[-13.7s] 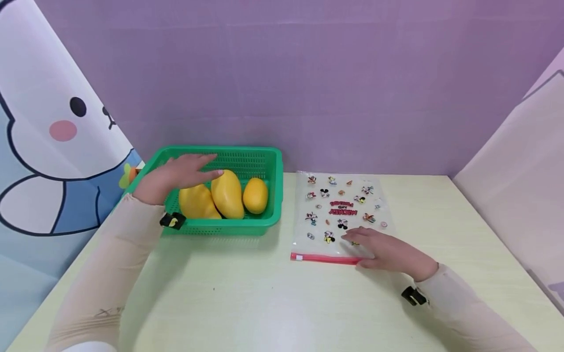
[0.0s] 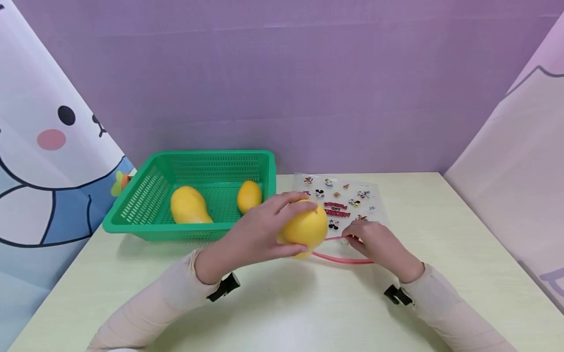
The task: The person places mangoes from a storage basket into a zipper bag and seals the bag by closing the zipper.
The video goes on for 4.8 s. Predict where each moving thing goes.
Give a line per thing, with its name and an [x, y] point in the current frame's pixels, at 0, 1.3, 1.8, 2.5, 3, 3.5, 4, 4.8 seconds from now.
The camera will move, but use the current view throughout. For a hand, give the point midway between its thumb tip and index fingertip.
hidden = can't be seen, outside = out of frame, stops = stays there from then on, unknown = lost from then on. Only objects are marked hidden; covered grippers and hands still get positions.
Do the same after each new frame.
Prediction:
large yellow mango: [305, 227] [321, 245] [327, 255] [329, 259] [334, 262] [338, 267] [340, 265] [339, 258]
left hand: [310, 229] [323, 258] [327, 269] [329, 272] [333, 276] [340, 281] [344, 282] [346, 276]

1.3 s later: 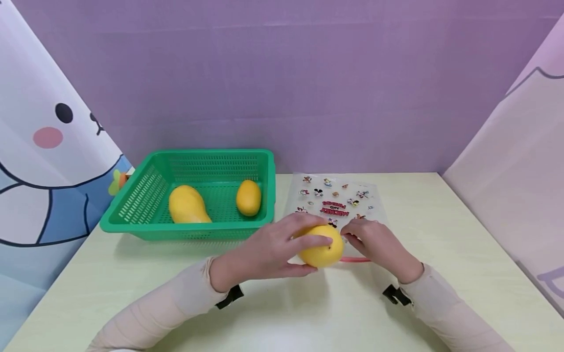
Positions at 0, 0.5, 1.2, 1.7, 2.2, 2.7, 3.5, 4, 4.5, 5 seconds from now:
large yellow mango: [320, 245] [326, 255] [328, 259] [333, 262] [337, 267] [339, 265] [338, 258] [337, 255] [336, 253] [334, 249]
left hand: [322, 258] [326, 269] [329, 272] [333, 276] [340, 281] [343, 282] [345, 276] [343, 274] [342, 271] [340, 266]
right hand: [342, 240] [341, 238] [342, 237] [342, 236] [343, 235] [342, 235] [343, 234] [344, 232] stops

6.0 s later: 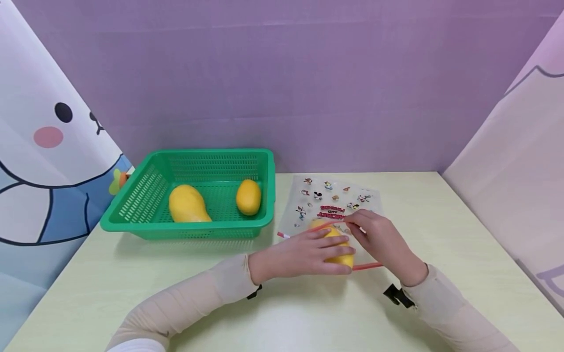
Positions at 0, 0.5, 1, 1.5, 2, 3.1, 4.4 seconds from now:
large yellow mango: [331, 245] [330, 243] [330, 240] [329, 237] [328, 233] [326, 225] [323, 225]
left hand: [338, 266] [339, 261] [340, 253] [336, 249] [338, 247] [335, 240] [333, 246]

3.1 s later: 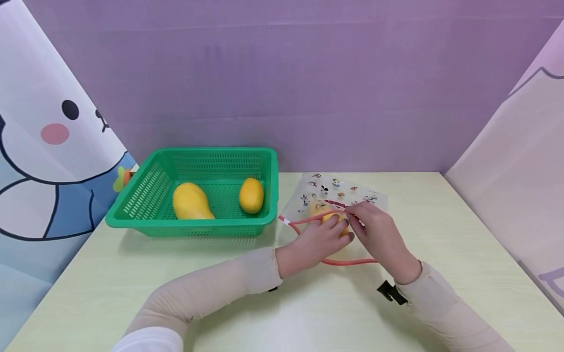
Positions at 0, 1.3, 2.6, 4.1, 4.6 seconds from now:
left hand: [337, 240] [335, 245] [324, 251] [279, 213] [265, 205]

